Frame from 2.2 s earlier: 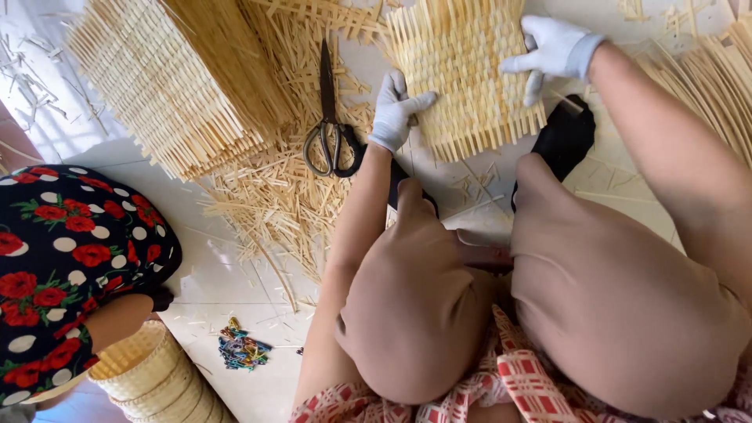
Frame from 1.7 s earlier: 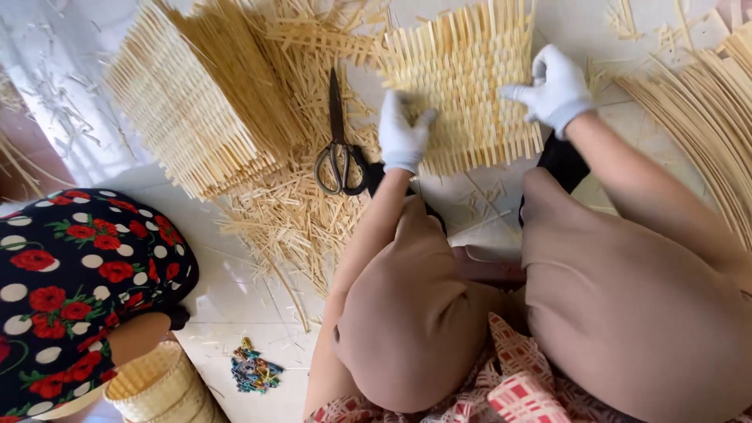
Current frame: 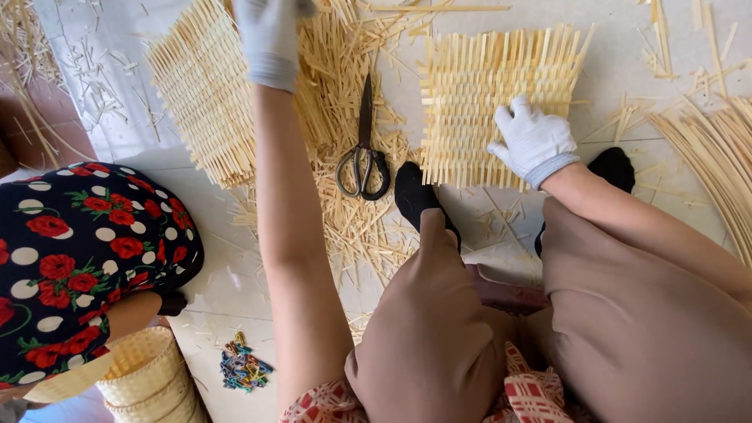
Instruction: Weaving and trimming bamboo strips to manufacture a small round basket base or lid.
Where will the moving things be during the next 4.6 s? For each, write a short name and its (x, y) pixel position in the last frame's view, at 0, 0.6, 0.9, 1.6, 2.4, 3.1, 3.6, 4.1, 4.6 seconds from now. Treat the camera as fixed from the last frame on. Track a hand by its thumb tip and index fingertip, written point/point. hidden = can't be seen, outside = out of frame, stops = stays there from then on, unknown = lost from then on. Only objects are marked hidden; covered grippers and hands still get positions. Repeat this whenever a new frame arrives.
woven bamboo mat: (493, 108) (501, 130) (501, 130) (501, 130) (501, 130) (501, 130) (501, 130) (497, 147) (502, 148)
thin bamboo hoop: hidden (475, 87) (481, 126) (496, 122) (499, 121) (500, 136) (503, 152) stops
right hand: (490, 150)/(506, 118) (538, 93)/(541, 71) (548, 120)/(544, 104) (553, 114)/(561, 105) (556, 110)/(566, 97) (554, 123)/(557, 109) (553, 136)/(556, 123) (543, 123)/(544, 103) (536, 115)/(536, 99)

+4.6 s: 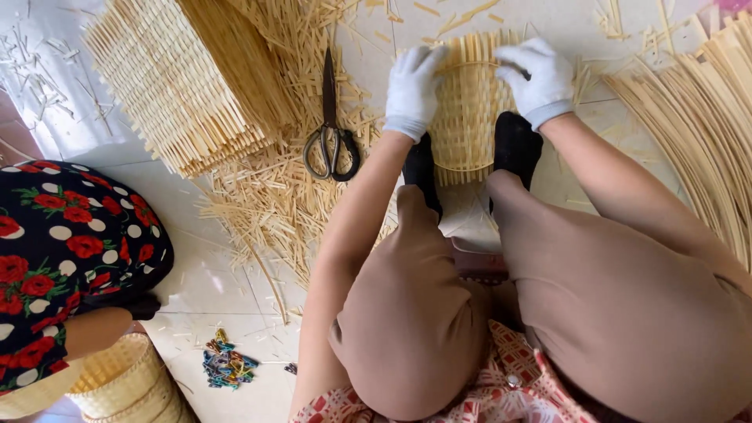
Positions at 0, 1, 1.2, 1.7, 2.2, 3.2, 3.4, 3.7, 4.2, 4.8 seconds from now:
woven bamboo mat: (468, 108) (462, 115) (455, 112) (457, 115) (455, 105) (455, 109) (459, 108) (467, 123) (468, 122) (488, 97)
thin bamboo hoop: (470, 115) (469, 118) (461, 115) (462, 114) (459, 109) (458, 109) (462, 107) (467, 112) (468, 118) (488, 101)
left hand: (433, 76)/(440, 47) (453, 73)/(473, 55) (461, 63)/(472, 47) (460, 54)/(463, 49) (442, 71)/(443, 49) (417, 72)/(418, 62) (418, 76)/(420, 69) (446, 141)/(454, 133) (473, 167)/(479, 171) (445, 69)/(445, 72)
right hand: (500, 71)/(499, 53) (493, 69)/(489, 58) (475, 61)/(483, 48) (470, 41)/(475, 59) (469, 46)/(472, 33) unknown

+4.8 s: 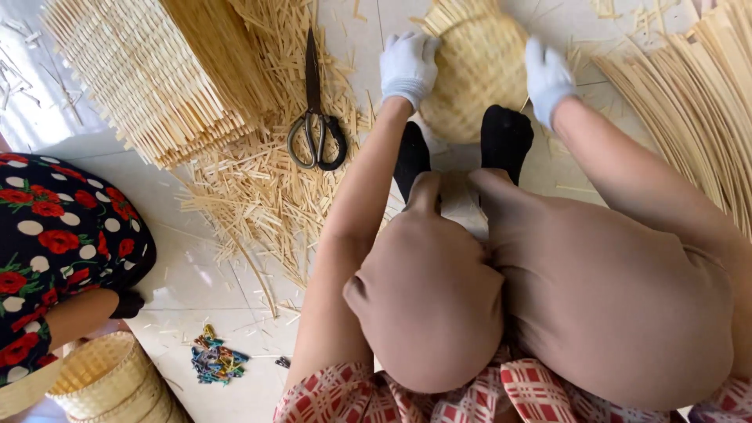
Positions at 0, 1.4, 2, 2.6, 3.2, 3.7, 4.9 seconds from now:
woven bamboo mat: (476, 73) (460, 87) (460, 88) (448, 94) (452, 96) (453, 97) (466, 91)
thin bamboo hoop: (476, 78) (460, 89) (461, 90) (451, 95) (454, 97) (455, 98) (470, 92)
left hand: (432, 40)/(433, 45) (440, 55)/(446, 35) (447, 41)/(450, 32) (416, 63)/(422, 51) (417, 71)/(419, 57) (420, 61)/(422, 55) (412, 92)/(418, 93)
right hand: (534, 38)/(530, 58) (458, 19)/(472, 30) (459, 30)/(461, 38) (446, 29)/(444, 4) (435, 46)/(433, 49) (419, 49)/(435, 49) (391, 77)/(422, 83)

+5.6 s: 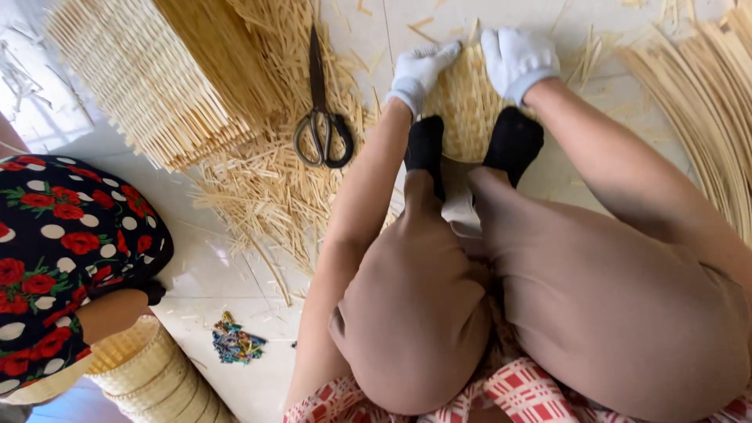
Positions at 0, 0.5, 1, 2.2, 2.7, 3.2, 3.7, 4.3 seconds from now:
woven bamboo mat: (472, 99) (494, 92) (494, 41) outside outside outside outside (568, 32)
thin bamboo hoop: (472, 101) (494, 92) (493, 41) hidden hidden hidden hidden hidden
round wooden mold with block handle: hidden hidden hidden outside outside outside outside (542, 32)
large black scissors: (320, 110) (320, 110) (320, 110) (320, 110) (320, 110) (347, 107) (359, 110) (448, 127)
left hand: (458, 48)/(452, 51) (435, 99)/(438, 97) (431, 58)/(427, 48) (433, 140)/(430, 132) (425, 137)/(422, 130) (368, 132)/(353, 124) (370, 136)/(349, 130) (442, 145)/(430, 131)
right hand: (484, 34)/(492, 51) (552, 89)/(557, 80) (558, 42)/(560, 24) (504, 16)/outside outside outside (593, 39)/(566, 22) (581, 52)/(574, 10)

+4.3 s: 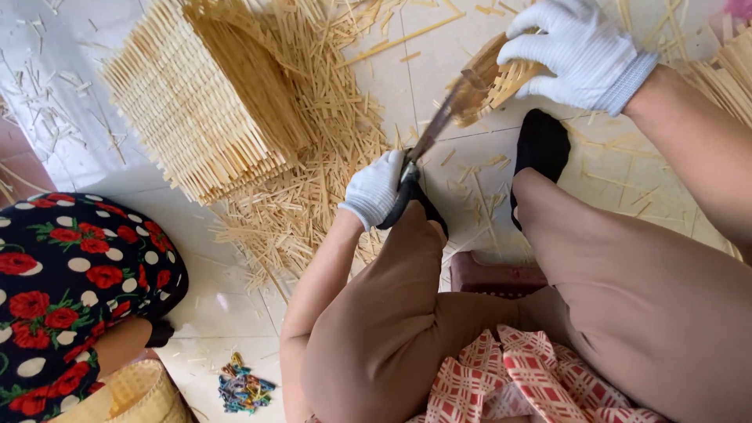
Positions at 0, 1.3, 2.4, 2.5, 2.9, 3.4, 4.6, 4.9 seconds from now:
woven bamboo mat: (508, 78) (495, 78) (499, 75) (499, 76) (487, 83) (496, 78) (505, 69) (498, 69)
round wooden mold with block handle: (486, 78) (483, 69) (488, 71) (488, 71) (478, 72) (479, 71) (491, 63) (482, 66)
large black scissors: (415, 159) (436, 161) (445, 158) (449, 149) (443, 154) (426, 172) (440, 160) (446, 144)
left hand: (411, 174)/(401, 162) (434, 175)/(419, 167) (442, 177)/(432, 159) (449, 163)/(440, 143) (441, 170)/(431, 156) (413, 192)/(408, 177) (440, 176)/(424, 168) (447, 160)/(434, 145)
right hand: (520, 93)/(509, 60) (509, 95)/(501, 39) (507, 91)/(512, 22) (505, 94)/(514, 27) (495, 96)/(503, 39) (497, 98)/(487, 27) (506, 96)/(512, 31) (500, 89)/(512, 27)

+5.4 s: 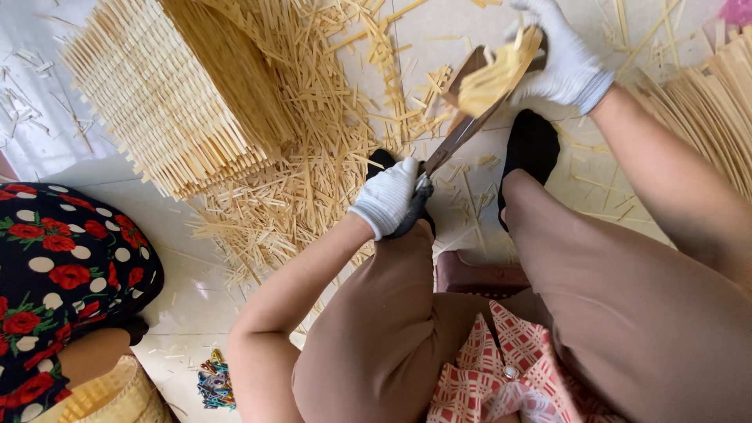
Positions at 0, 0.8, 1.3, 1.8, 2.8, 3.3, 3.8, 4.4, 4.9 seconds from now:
woven bamboo mat: (501, 75) (496, 91) (509, 87) (505, 88) (535, 63) hidden hidden hidden hidden
thin bamboo hoop: hidden hidden (509, 87) (505, 88) (535, 60) (528, 73) (469, 102) (464, 112) (464, 116)
round wooden mold with block handle: (486, 75) (490, 73) (498, 71) (491, 81) (528, 51) (527, 67) (469, 108) (463, 119) (464, 122)
large black scissors: (427, 172) (434, 170) (427, 176) (428, 175) (405, 203) (336, 104) stops
left hand: (426, 184)/(413, 173) (432, 184)/(416, 176) (425, 190)/(414, 180) (427, 187)/(416, 180) (408, 217)/(385, 211) (349, 121)/(329, 113) (420, 84)/(427, 83) (435, 76)/(438, 78) (435, 77)/(442, 82)
right hand: (504, 108)/(525, 6) (503, 102)/(535, 17) (509, 103)/(532, 34) (496, 111)/(527, 23) (558, 69)/(574, 32) (568, 68)/(575, 12) (504, 70)/(504, 58) (479, 67)/(484, 80) (482, 68)/(481, 84)

